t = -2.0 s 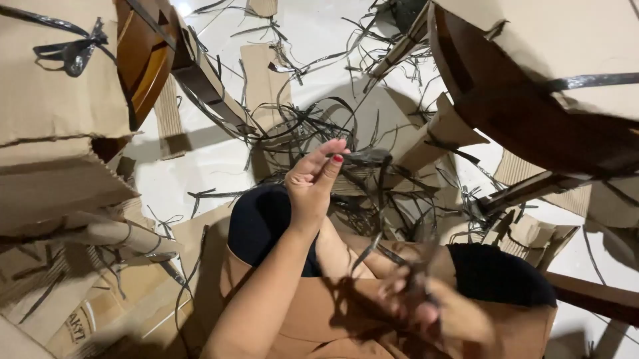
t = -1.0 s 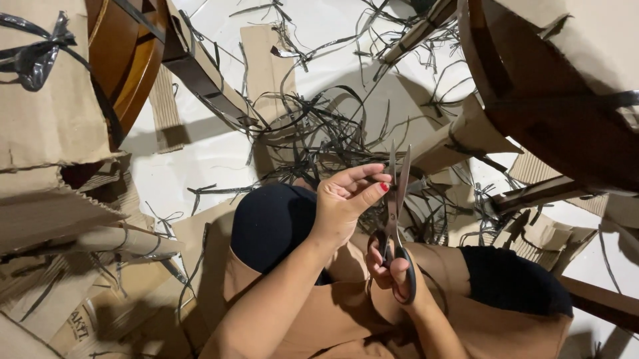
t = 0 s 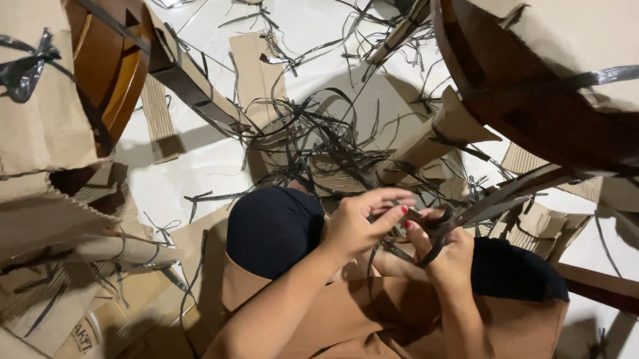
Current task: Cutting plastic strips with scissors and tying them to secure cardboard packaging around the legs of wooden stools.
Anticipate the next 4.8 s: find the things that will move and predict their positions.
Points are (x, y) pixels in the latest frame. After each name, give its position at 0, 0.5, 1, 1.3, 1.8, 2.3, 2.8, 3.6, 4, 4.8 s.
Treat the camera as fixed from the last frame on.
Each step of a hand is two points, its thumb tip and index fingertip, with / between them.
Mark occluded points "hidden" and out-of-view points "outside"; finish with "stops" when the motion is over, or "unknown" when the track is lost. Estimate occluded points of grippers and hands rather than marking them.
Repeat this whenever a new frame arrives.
black-handled metal scissors: (469, 213) (466, 245) (549, 224) (539, 226) (528, 232) (473, 225) (428, 251) (374, 219) (372, 216) (379, 215)
long black plastic strip: (401, 217) (418, 226) (423, 197) (436, 219) (433, 250) (423, 216) (351, 168) (331, 169) (355, 174) (358, 178)
left hand: (405, 211)/(412, 194) (419, 214)/(427, 210) (376, 197)/(374, 197) (394, 217)/(392, 232) (423, 255)/(409, 273) (401, 217)/(407, 225) (329, 163)/(335, 165) (314, 159)/(321, 162) (364, 171)/(364, 162) (365, 172)/(369, 155)
right hand: (412, 224)/(419, 220) (418, 224)/(427, 220) (534, 226)/(534, 236) (533, 231)/(523, 243) (489, 233)/(502, 230) (468, 227)/(465, 225) (420, 276)/(407, 273) (394, 223)/(359, 258) (384, 224)/(361, 242) (388, 223)/(370, 247)

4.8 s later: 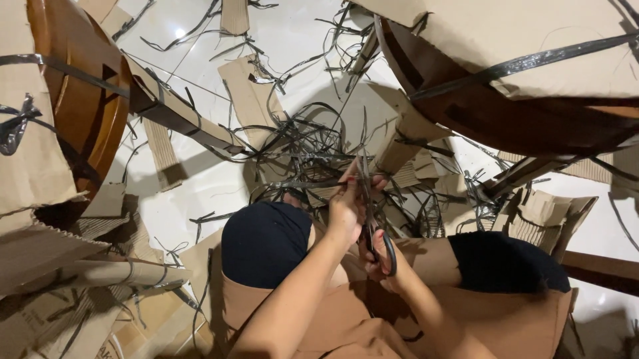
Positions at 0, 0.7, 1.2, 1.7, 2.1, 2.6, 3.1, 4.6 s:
black-handled metal scissors: (370, 217) (383, 218) (393, 233) (394, 209) (415, 210) (436, 205) (395, 202) (442, 213)
long black plastic strip: (344, 183) (347, 187) (340, 185) (366, 199) (342, 191) (402, 243) (400, 221) (370, 175)
left hand: (350, 177)/(354, 160) (366, 180)/(366, 183) (357, 176)/(364, 180) (371, 206)/(382, 206) (354, 195)/(365, 206) (401, 262)/(382, 264) (417, 208)/(411, 201) (333, 148)/(333, 150)
right hand: (379, 224)/(365, 250) (401, 232)/(378, 258) (379, 241)/(390, 264) (374, 219)/(376, 203) (387, 210)/(392, 206) (406, 198)/(411, 200) (401, 214)/(408, 204) (419, 195)/(428, 200)

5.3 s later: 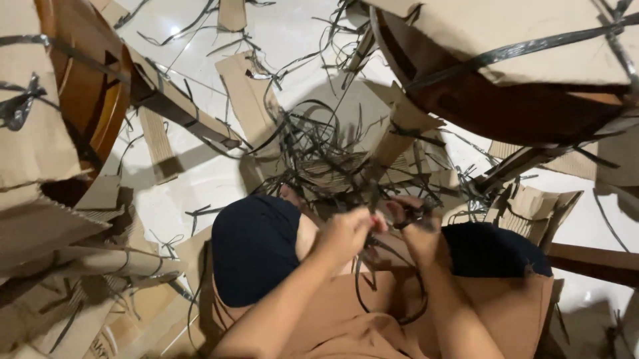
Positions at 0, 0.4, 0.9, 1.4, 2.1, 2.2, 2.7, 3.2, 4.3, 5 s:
black-handled metal scissors: (419, 214) (424, 205) (422, 203) (449, 211) (420, 202) (420, 203) (394, 229) (394, 221) (391, 221) (409, 212)
long black plastic strip: (375, 204) (343, 160) (305, 147) (393, 176) (329, 151) (333, 149) (354, 171) (367, 192) (369, 198) (376, 188)
left hand: (372, 222)/(369, 232) (346, 143)/(344, 144) (287, 131)/(299, 139) (376, 160)/(382, 158) (320, 122)/(320, 118) (322, 121)/(322, 120) (364, 152)/(363, 129) (371, 200)/(391, 170) (365, 205)/(387, 176) (365, 200)/(385, 164)
right hand: (391, 206)/(395, 200) (393, 208)/(400, 202) (392, 208)/(398, 200) (405, 218)/(405, 207) (400, 229)/(415, 226) (396, 230)/(406, 227) (398, 243)/(390, 254) (410, 246)/(397, 262) (406, 248)/(391, 252) (394, 237)/(401, 246)

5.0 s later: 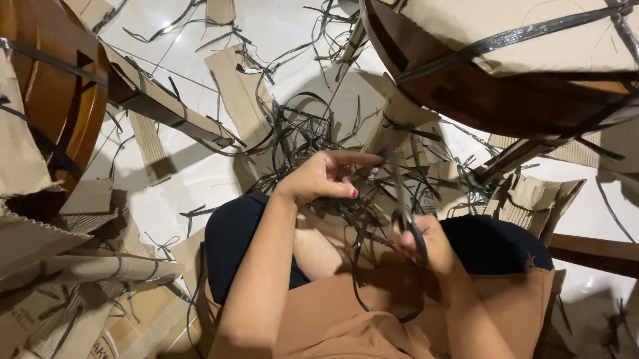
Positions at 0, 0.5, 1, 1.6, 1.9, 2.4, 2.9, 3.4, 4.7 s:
black-handled metal scissors: (404, 207) (433, 206) (543, 212) (464, 198) (390, 220) (431, 223) (433, 204) (455, 195) (433, 208)
long black plastic strip: (369, 184) (399, 202) (425, 174) (408, 180) (398, 203) (400, 202) (342, 172) (343, 173) (344, 157)
left hand: (358, 198)/(378, 160) (395, 209)/(407, 175) (385, 181)/(387, 176) (391, 193)/(393, 173) (397, 210)/(401, 189) (397, 191)/(401, 175) (337, 147)/(341, 132) (331, 157)/(340, 150) (319, 145)/(321, 141)
right hand: (390, 234)/(397, 242) (407, 205)/(414, 204) (506, 187)/(506, 189) (436, 205)/(455, 209) (396, 224)/(405, 220) (401, 218)/(408, 213) (421, 222)/(435, 221) (439, 210)/(444, 211) (411, 232)/(409, 233)

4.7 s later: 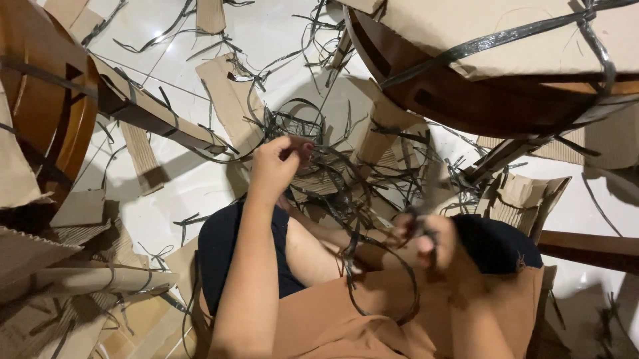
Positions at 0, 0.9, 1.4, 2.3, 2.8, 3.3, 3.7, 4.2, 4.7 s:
black-handled metal scissors: (425, 207) (362, 224) (365, 218) (373, 211) (374, 209) (376, 202) (374, 205) (376, 200) (418, 210)
long black plastic strip: (337, 160) (359, 174) (369, 184) (376, 178) (378, 178) (377, 176) (373, 180) (371, 180) (380, 204)
left hand: (312, 148)/(314, 144) (349, 170)/(330, 121) (352, 179)/(345, 135) (359, 183)/(348, 136) (357, 185)/(356, 137) (356, 181)/(350, 144) (355, 187)/(349, 151) (357, 184)/(349, 151) (381, 209)/(386, 168)
right hand: (405, 232)/(403, 233) (361, 234)/(368, 252) (360, 230)/(366, 246) (364, 224)/(375, 242) (373, 226)/(378, 242) (374, 229)/(381, 243) (370, 234)/(379, 241) (371, 229)/(385, 243) (380, 214)/(380, 205)

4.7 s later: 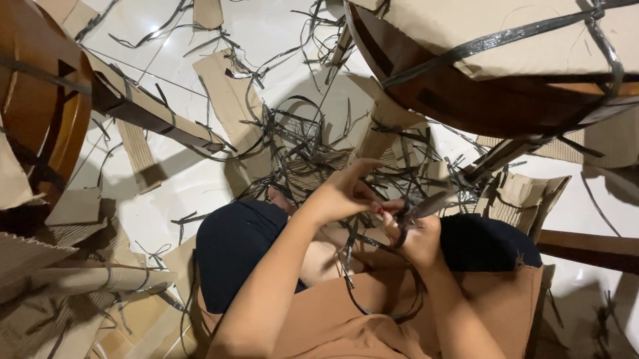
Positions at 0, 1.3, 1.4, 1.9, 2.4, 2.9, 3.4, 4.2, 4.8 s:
black-handled metal scissors: (417, 210) (467, 176) (467, 178) (438, 201) (375, 224) (380, 223) (374, 215) (378, 212) (382, 209)
long black plastic strip: (379, 204) (362, 163) (362, 157) (364, 151) (365, 158) (364, 161) (365, 178) (372, 174) (381, 174)
left hand: (380, 209)/(385, 168) (291, 144)/(298, 127) (292, 145)/(301, 129) (311, 157)/(320, 137) (338, 169)/(340, 148) (339, 171)/(340, 143) (355, 179)/(333, 127) (363, 179)/(341, 131) (365, 178)/(349, 131)
right hand: (379, 214)/(379, 205) (440, 192)/(449, 193) (439, 192)/(449, 193) (406, 206)/(414, 203) (369, 273)/(383, 252) (365, 266)/(377, 251) (367, 239)/(377, 246) (368, 236)/(381, 243) (378, 227)/(388, 244)

